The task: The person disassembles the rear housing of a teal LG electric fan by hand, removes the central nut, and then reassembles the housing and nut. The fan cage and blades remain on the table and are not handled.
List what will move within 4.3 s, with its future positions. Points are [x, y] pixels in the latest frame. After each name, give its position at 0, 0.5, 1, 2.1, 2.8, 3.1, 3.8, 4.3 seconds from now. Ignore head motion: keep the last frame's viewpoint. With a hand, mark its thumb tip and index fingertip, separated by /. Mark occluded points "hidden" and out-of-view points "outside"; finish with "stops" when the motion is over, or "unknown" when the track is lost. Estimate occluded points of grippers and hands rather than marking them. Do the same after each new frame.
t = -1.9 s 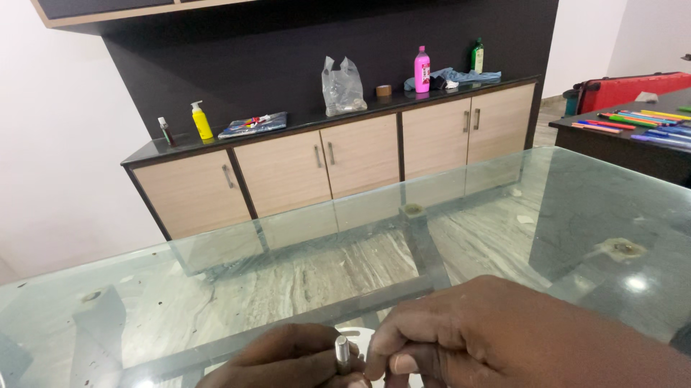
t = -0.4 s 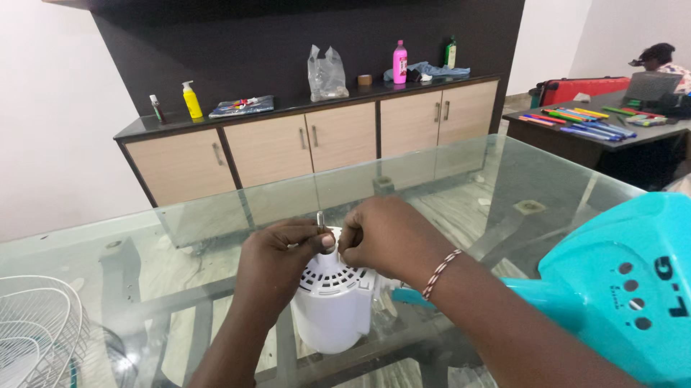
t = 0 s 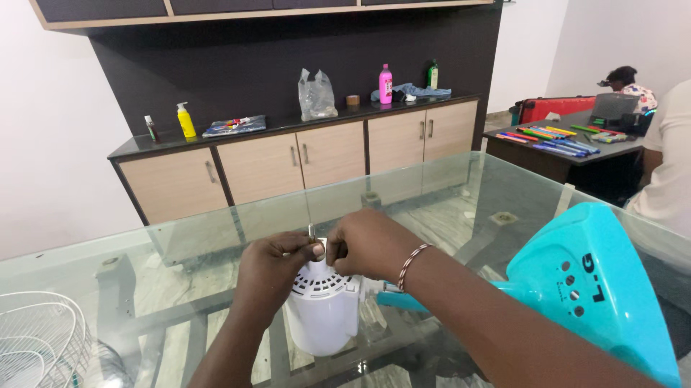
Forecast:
teal fan body with white motor housing: [520, 293] [534, 295] [532, 284] [545, 301] [523, 304] [518, 308] [516, 324] [552, 328]
white round vented motor cover: [320, 278] [314, 282] [319, 283] [314, 276] [309, 288] [306, 290] [306, 318] [313, 329]
left hand: [318, 249]/[317, 244] [315, 251]/[316, 245] [313, 254]/[317, 252] [308, 249]/[316, 247] [309, 256]/[316, 251] [308, 258]/[314, 250] [301, 290]/[297, 271] [299, 315]/[296, 304]
right hand: [341, 268]/[335, 263] [336, 274]/[341, 265] [335, 274]/[354, 275] [332, 267]/[346, 266] [334, 271]/[337, 260] [328, 275]/[335, 265] [323, 300]/[332, 288] [332, 313]/[331, 305]

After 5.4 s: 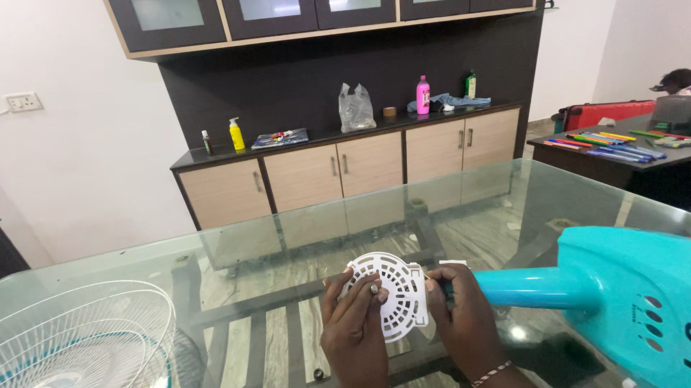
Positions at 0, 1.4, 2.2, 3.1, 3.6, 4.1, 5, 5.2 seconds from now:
teal fan body with white motor housing: [540, 289] [509, 255] [503, 256] [509, 260] [522, 259] stops
white round vented motor cover: [387, 296] [367, 273] [361, 272] [361, 304] [369, 301] [371, 304] [378, 302] [376, 301]
left hand: [381, 295]/[379, 283] [371, 295]/[367, 275] [369, 299]/[365, 281] [381, 299]/[335, 298] [364, 294]/[342, 271] [364, 296]/[354, 268] [357, 298]/[369, 270] [379, 299]/[373, 269]
right hand: [430, 284]/[437, 276] [384, 280]/[387, 271] [376, 276]/[380, 266] [421, 271]/[418, 266] [390, 301]/[399, 269] [390, 295]/[409, 283] [396, 293]/[405, 272] [404, 287]/[409, 267]

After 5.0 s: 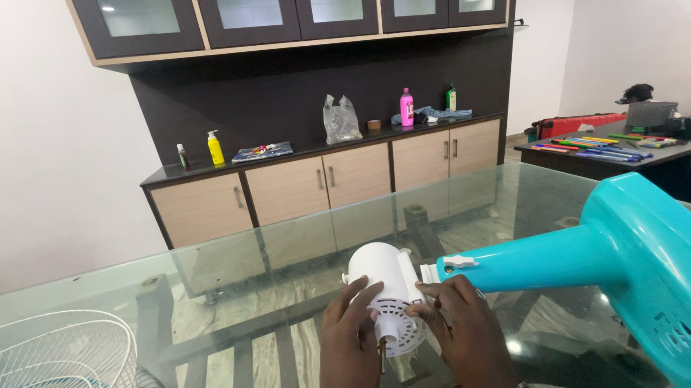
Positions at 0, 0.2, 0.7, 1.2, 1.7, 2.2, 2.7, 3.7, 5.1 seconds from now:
teal fan body with white motor housing: [561, 259] [562, 259] [562, 255] [565, 261] [566, 269] [564, 271] [564, 268] [569, 268] [580, 272]
white round vented motor cover: [391, 325] [390, 324] [410, 323] [402, 317] [399, 327] [397, 326] [399, 326] [380, 340] [406, 348]
left hand: [365, 322]/[378, 287] [393, 321]/[383, 284] [419, 319]/[404, 277] [413, 313]/[399, 277] [416, 334]/[405, 282] [415, 333]/[410, 293] [415, 334]/[406, 301] [397, 346]/[359, 283] [423, 355]/[424, 318]
right hand: [413, 312]/[420, 286] [423, 304]/[424, 280] [447, 303]/[448, 240] [462, 301]/[451, 252] [456, 314]/[445, 261] [460, 316]/[448, 263] [463, 315]/[449, 266] [359, 257]/[378, 271] [363, 260]/[391, 276]

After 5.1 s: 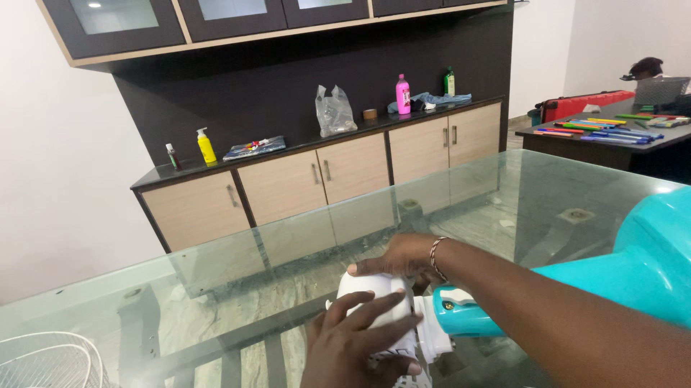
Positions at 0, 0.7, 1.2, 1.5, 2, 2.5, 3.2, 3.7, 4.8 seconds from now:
teal fan body with white motor housing: [588, 278] [597, 285] [598, 290] [596, 296] [602, 313] [604, 312] [610, 304] [611, 304] [624, 301]
white round vented motor cover: [397, 369] [398, 363] [401, 361] [394, 365] [374, 375] [375, 378] [379, 370] stops
left hand: [416, 376]/[416, 335] outside/[406, 333] [410, 382]/[402, 347] [409, 384]/[394, 346] [394, 354]/[368, 346] [388, 348]/[367, 350] [406, 366]/[353, 302] [408, 382]/[367, 311] outside/[367, 302]
right hand: [349, 270]/[382, 284] [353, 269]/[388, 278] [353, 272]/[390, 275] [354, 269]/[388, 276] [353, 266]/[389, 276] [351, 274]/[385, 280] [359, 281]/[399, 286] [358, 281]/[391, 289] [365, 272]/[387, 288]

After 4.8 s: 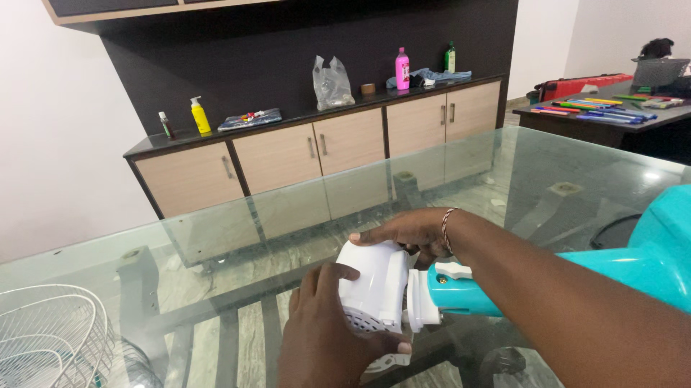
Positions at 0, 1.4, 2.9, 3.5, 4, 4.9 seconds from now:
teal fan body with white motor housing: [605, 272] [596, 265] [534, 285] [623, 267] [609, 253] [551, 293]
white round vented motor cover: [365, 329] [371, 346] [388, 328] [377, 311] [374, 289] [334, 268]
left hand: [413, 352]/[353, 267] [342, 335]/[333, 290] [367, 321]/[347, 271] [361, 292]/[339, 282] [355, 274]/[332, 277] [326, 273]/[297, 246]
right hand: [353, 240]/[375, 259] [367, 233]/[403, 247] [385, 194]/[414, 202] [487, 294]/[483, 226] [490, 291]/[486, 244] [482, 333]/[461, 305]

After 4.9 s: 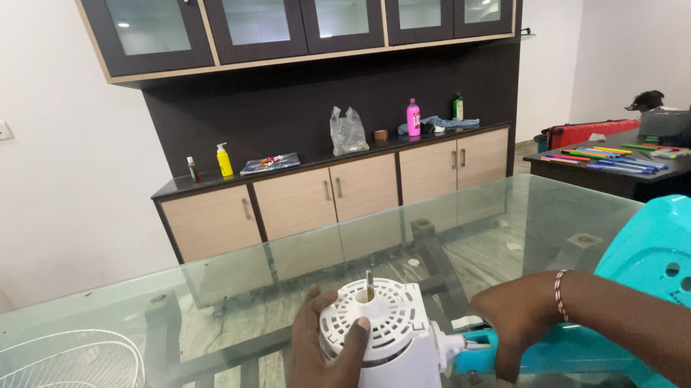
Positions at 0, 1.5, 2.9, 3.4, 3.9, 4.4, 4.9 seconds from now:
teal fan body with white motor housing: [578, 347] [503, 357] [503, 363] [510, 362] [510, 360] [511, 359] [515, 357]
white round vented motor cover: [369, 315] [385, 312] [396, 317] [399, 314] [400, 315] [402, 316] [407, 318]
left hand: [364, 321]/[334, 293] [378, 354]/[348, 306] [402, 361]/[351, 294] [400, 343]/[352, 293] [432, 353]/[359, 290] [442, 364]/[350, 294] [453, 376]/[364, 295]
right hand: [514, 384]/[491, 354] [405, 353]/[390, 290] [366, 329]/[401, 303] [367, 317]/[397, 304] [371, 339]/[403, 303] [374, 326]/[404, 310] [379, 329]/[403, 311]

